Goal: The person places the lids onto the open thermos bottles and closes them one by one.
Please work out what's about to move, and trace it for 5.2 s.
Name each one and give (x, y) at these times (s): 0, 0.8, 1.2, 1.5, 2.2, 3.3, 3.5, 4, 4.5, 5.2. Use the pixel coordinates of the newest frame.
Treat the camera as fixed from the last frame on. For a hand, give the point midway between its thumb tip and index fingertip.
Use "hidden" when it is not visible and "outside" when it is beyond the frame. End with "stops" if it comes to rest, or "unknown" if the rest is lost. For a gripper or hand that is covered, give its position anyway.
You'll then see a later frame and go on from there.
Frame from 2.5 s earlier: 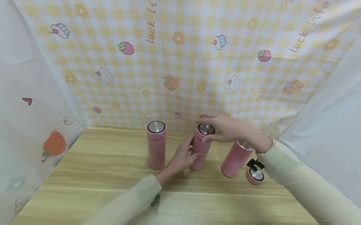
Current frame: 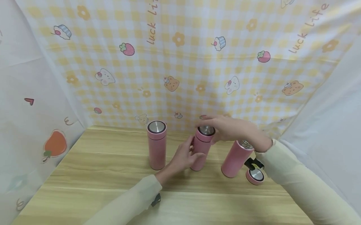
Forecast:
left hand: (200, 145) (200, 144) (200, 145) (200, 146) (200, 146) (203, 176) (210, 174) (222, 163) (234, 154) (242, 155)
right hand: (200, 135) (202, 134) (201, 132) (201, 132) (201, 132) (225, 159) (228, 170) (247, 192) unknown

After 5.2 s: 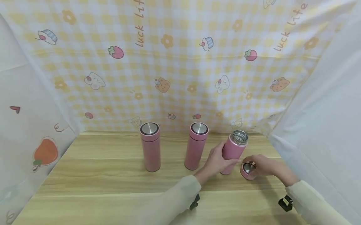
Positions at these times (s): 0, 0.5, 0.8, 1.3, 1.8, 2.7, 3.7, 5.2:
pink thermos lid with steel top: (249, 170) (249, 170) (249, 170) (250, 167) (251, 161) (261, 134) (241, 134) (239, 134)
right hand: (245, 173) (245, 174) (244, 174) (245, 169) (246, 162) (256, 135) (235, 137) (234, 138)

